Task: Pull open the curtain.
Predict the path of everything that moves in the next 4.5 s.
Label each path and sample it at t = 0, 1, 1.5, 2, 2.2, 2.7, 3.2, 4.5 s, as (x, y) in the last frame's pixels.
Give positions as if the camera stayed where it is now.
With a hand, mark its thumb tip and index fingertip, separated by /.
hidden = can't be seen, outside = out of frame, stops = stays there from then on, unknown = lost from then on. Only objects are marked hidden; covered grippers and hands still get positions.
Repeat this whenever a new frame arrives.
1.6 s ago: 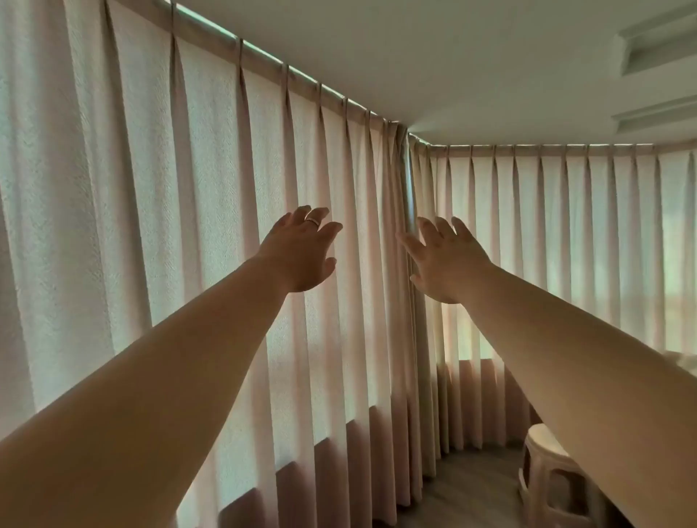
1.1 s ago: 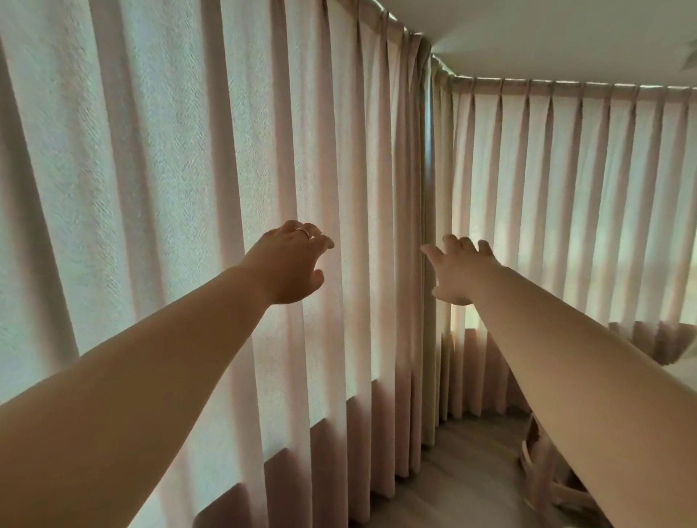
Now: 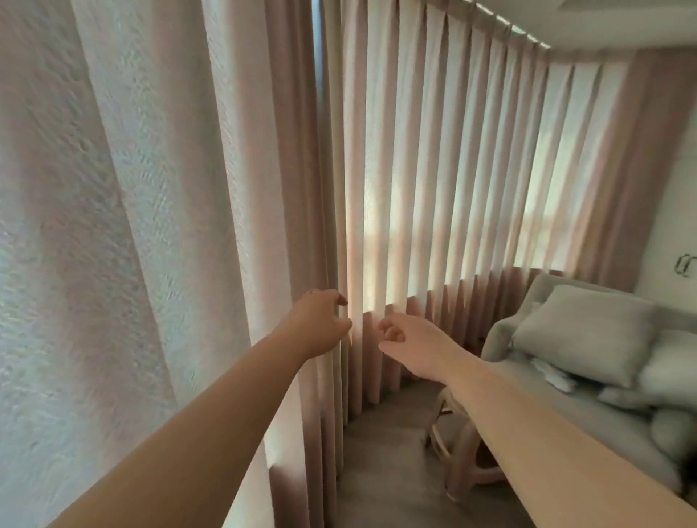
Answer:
pink pleated curtain with grey-green edge: (174, 240) (174, 240) (276, 194) (287, 198) (286, 205) (289, 192) (260, 163) hidden
left hand: (349, 318)/(348, 299) (346, 231)/(326, 218) (335, 224)/(315, 210) (325, 206)/(309, 177) (315, 209)/(306, 177) (304, 212)/(292, 200) (280, 203)/(264, 166) outside
right hand: (378, 339)/(374, 327) (329, 244)/(327, 227) unknown

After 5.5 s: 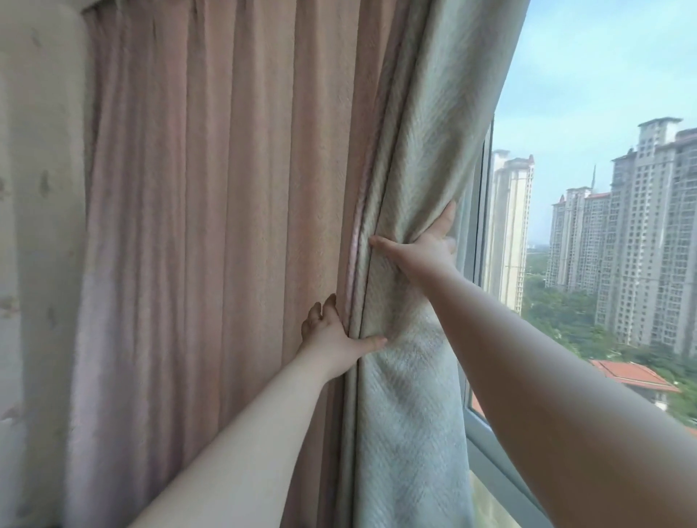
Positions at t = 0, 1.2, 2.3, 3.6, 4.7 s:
pink pleated curtain with grey-green edge: (278, 250) (213, 238) (152, 215) (114, 199) (118, 215)
left hand: (387, 337)/(328, 292) (262, 280)/(232, 248) (147, 243)/(108, 217) (108, 236)/(65, 212) (123, 225)/(110, 198)
right hand: (368, 235)/(456, 202) (256, 229)/(292, 226) (147, 189)/(182, 164) (97, 171)/(122, 138) (99, 174)/(121, 150)

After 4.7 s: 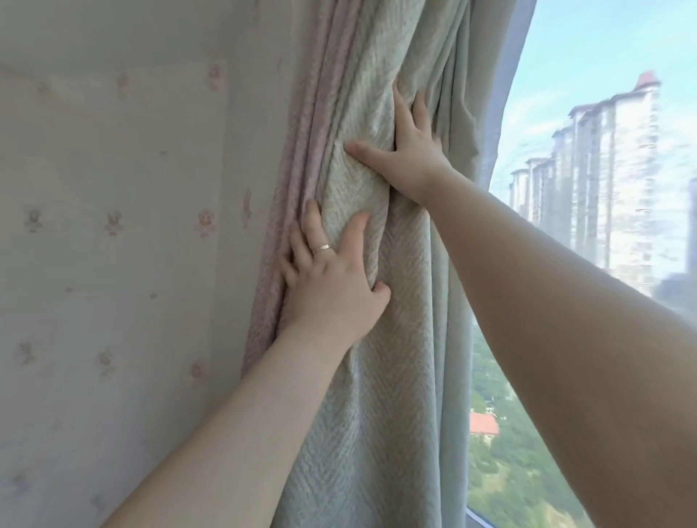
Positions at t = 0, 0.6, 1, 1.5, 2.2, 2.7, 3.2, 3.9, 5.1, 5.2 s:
pink pleated curtain with grey-green edge: (387, 256) (355, 276) (592, 297) hidden hidden hidden hidden hidden hidden hidden
left hand: (383, 282)/(363, 209) (487, 267)/(459, 178) unknown
right hand: (345, 143)/(393, 84) (466, 254)/(473, 185) unknown

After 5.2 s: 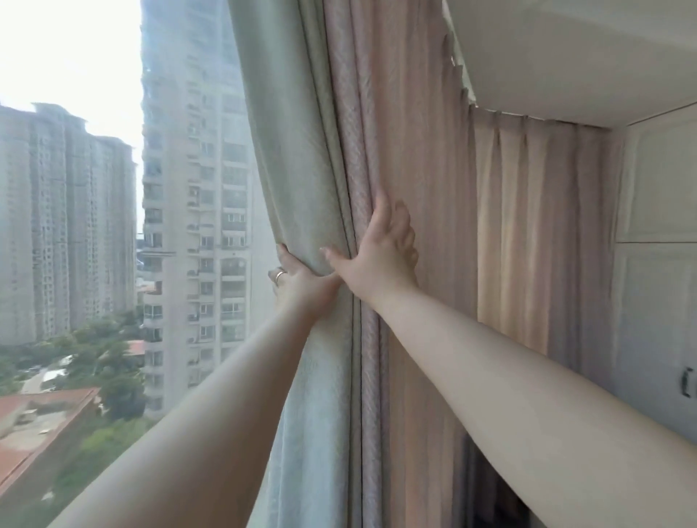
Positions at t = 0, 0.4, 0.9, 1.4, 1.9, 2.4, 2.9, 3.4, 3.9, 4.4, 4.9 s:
pink pleated curtain with grey-green edge: (419, 272) (419, 275) (447, 268) (469, 262) (472, 258) (485, 256) (500, 251) (506, 245) (526, 249) (533, 250) (553, 239)
left hand: (342, 259)/(278, 243) (379, 261)/(340, 247) (417, 263)/(385, 247) (439, 264)/(412, 254) (449, 262)/(428, 252) (459, 262)/(439, 253) (474, 259)/(451, 253) (487, 257)/(467, 252) (516, 260)/(511, 259) (523, 250)/(507, 236) (536, 232)/(538, 217)
right hand: (324, 248)/(383, 188) (366, 259)/(420, 224) (406, 260)/(447, 234) (435, 262)/(467, 243) (446, 260)/(469, 244) (454, 261)/(475, 245) (469, 256)/(483, 242) (481, 244)/(493, 232) (507, 234)/(507, 219) (529, 231)/(524, 219) (551, 234)/(548, 220)

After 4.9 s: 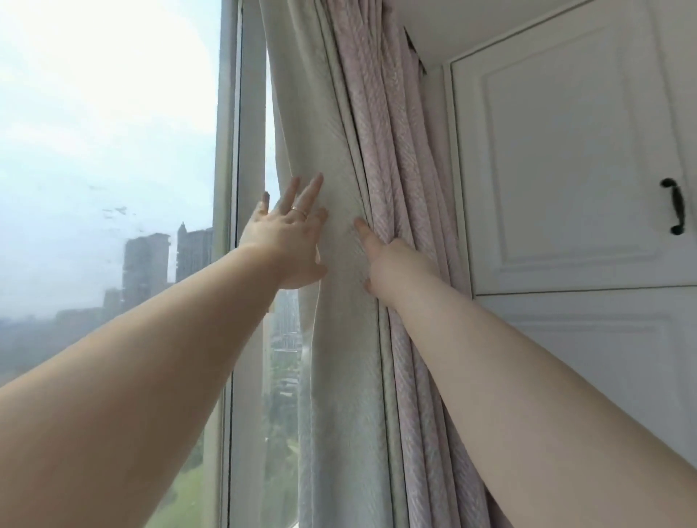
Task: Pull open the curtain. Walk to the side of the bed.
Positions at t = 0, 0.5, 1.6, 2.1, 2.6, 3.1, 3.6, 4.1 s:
pink pleated curtain with grey-green edge: (370, 288) (374, 262) (415, 250) (411, 258) (410, 274) (405, 349) (452, 472) (452, 472)
left hand: (324, 261)/(325, 203) (351, 238)/(342, 161) (407, 251)/(405, 194) (409, 243)/(402, 197) (397, 248)/(396, 201) (457, 396)/(457, 345) outside unknown
right hand: (370, 269)/(356, 218) (360, 238)/(351, 164) (416, 213)/(411, 190) (413, 218)/(409, 194) (411, 241)/(404, 199) (468, 398)/(466, 347) outside unknown

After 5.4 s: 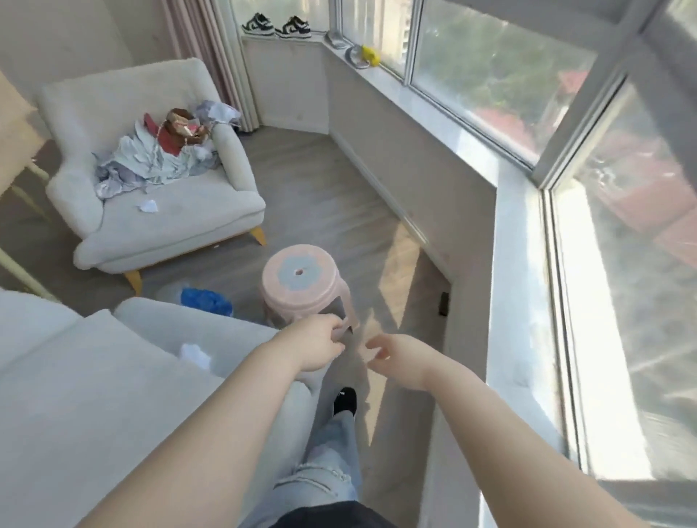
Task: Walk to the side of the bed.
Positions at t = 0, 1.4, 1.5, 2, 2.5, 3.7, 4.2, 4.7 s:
left hand: (341, 345)/(342, 325) (340, 122)/(338, 126) (328, 111)/(325, 115) (277, 59)/(275, 62) (227, 20)/(225, 23) (113, 5)/(108, 10) (69, 17)/(67, 23) outside
right hand: (367, 361)/(360, 351) (388, 118)/(388, 125) (375, 103)/(374, 109) (318, 41)/(316, 48) (256, 16)/(257, 23) outside/(138, 3) (82, 5)/(82, 11) outside

